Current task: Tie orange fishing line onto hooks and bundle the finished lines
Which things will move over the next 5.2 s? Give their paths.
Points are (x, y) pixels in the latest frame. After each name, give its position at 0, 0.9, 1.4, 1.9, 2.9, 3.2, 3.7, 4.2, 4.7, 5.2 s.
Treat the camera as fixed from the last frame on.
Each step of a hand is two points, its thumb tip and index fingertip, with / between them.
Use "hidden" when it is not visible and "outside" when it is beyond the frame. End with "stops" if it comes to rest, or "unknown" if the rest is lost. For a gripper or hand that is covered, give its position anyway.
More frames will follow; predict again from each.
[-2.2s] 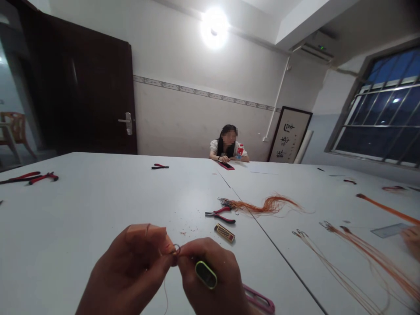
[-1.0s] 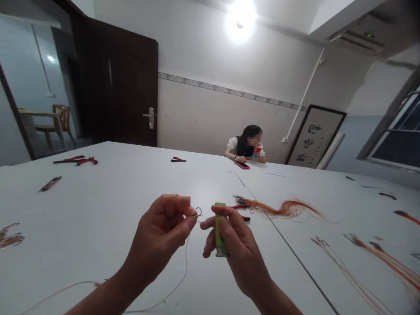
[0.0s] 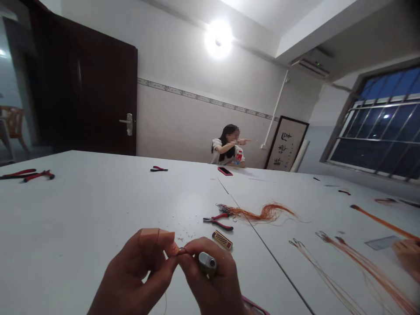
green lighter: (207, 263) (198, 258) (194, 259) (195, 264) (196, 273) (198, 261) (215, 247) (208, 243) (187, 258) hidden
fishing hook with orange line: (181, 251) (173, 241) (171, 243) (179, 247) (183, 251) (181, 253) (183, 252) (181, 249) (182, 253) (184, 282)
left hand: (175, 256)/(168, 247) (171, 246)/(165, 237) (169, 252)/(160, 240) (177, 261)/(169, 248) (178, 256)/(173, 246) (178, 255)/(171, 250) (179, 256)/(174, 248) (178, 253)/(173, 238) (178, 259)/(172, 247) (177, 281)/(180, 277)
right hand: (182, 256)/(179, 259) (201, 233)/(185, 262) (198, 240)/(188, 247) unknown

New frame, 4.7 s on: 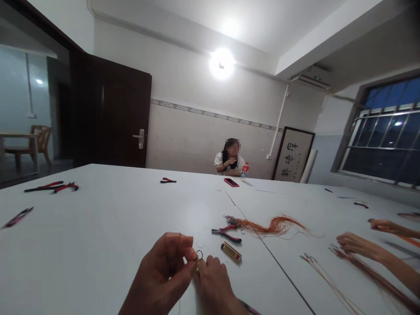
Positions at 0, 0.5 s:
fishing hook with orange line: (199, 256) (203, 279)
left hand: (196, 261)/(190, 251) (196, 279)/(199, 274)

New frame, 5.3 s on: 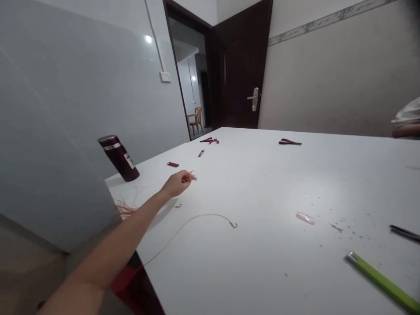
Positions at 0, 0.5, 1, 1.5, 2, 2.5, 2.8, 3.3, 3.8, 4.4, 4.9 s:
fishing hook with orange line: (233, 225) (230, 220) (264, 216) (394, 258) outside (416, 233) (404, 231) (401, 237) (415, 248) (401, 235) outside
left hand: (196, 179)/(196, 177) (230, 216)/(236, 213) (276, 220)/(284, 216) (409, 263)/outside outside outside outside outside/(417, 217) outside outside/(419, 214) outside

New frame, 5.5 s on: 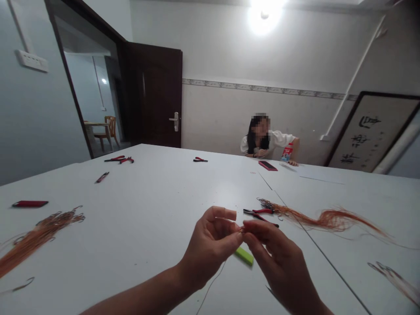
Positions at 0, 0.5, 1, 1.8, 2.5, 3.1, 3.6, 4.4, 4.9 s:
green lighter: (244, 255) (244, 255) (244, 255) (232, 245) (242, 229) (266, 240) (271, 245) (270, 249) (269, 248)
fishing hook with orange line: (242, 230) (245, 238) (252, 249) (240, 223) (239, 225) (243, 232) (247, 241) (245, 234) (245, 237)
left hand: (245, 236)/(234, 220) (251, 243)/(237, 227) (257, 255)/(239, 233) (240, 225)/(231, 211) (239, 227)/(231, 215) (247, 231)/(237, 221) (251, 242)/(237, 229) (241, 239)/(238, 228) (250, 241)/(237, 230)
right hand: (248, 239)/(244, 230) (253, 242)/(248, 245) (257, 248)/(252, 247) (237, 242)/(235, 235) (240, 235)/(237, 232) (249, 236)/(248, 243) (249, 239)/(251, 251) (248, 238)/(245, 241) unknown

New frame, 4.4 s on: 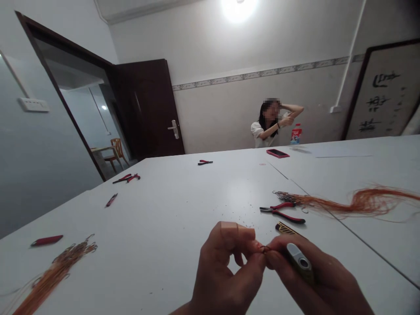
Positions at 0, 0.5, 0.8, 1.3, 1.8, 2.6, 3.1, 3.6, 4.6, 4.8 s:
green lighter: (301, 262) (302, 265) (304, 266) (306, 268) (304, 260) (301, 263) (301, 264) (301, 264) (302, 260) (307, 255)
fishing hook with orange line: (264, 249) (264, 258) (267, 259) (264, 256) (256, 245) (264, 253) (261, 253) (263, 251) (258, 245) (253, 238)
left hand: (259, 255)/(253, 243) (272, 264)/(251, 248) (276, 265)/(253, 251) (273, 267)/(252, 251) (260, 254)/(245, 238) (269, 262)/(254, 248) (270, 262)/(251, 246) (268, 256)/(248, 244) (261, 247)/(246, 239) (256, 240)/(243, 235)

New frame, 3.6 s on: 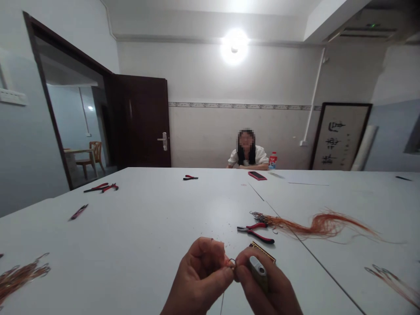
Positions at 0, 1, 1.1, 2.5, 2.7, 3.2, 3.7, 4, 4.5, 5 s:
green lighter: (259, 273) (260, 269) (264, 265) (260, 270) (260, 270) (264, 268) (265, 269) (264, 269) (262, 265) (259, 272)
fishing hook with orange line: (232, 264) (229, 258) (225, 252) (231, 260) stops
left hand: (235, 268)/(221, 257) (231, 260)/(220, 253) (228, 255)/(217, 250) (235, 264)/(224, 254) (235, 266)/(225, 257) (232, 264)/(223, 255) (233, 265)/(223, 254) (233, 264)/(223, 255) (231, 261)/(222, 254) (237, 267)/(224, 261)
right hand: (241, 261)/(240, 278) (240, 260)/(242, 277) (242, 258)/(243, 273) (237, 262)/(238, 275) (239, 264)/(240, 277) (241, 261)/(244, 274) (241, 261)/(243, 273) (239, 262)/(238, 267) (238, 262)/(236, 261) (238, 264)/(237, 274)

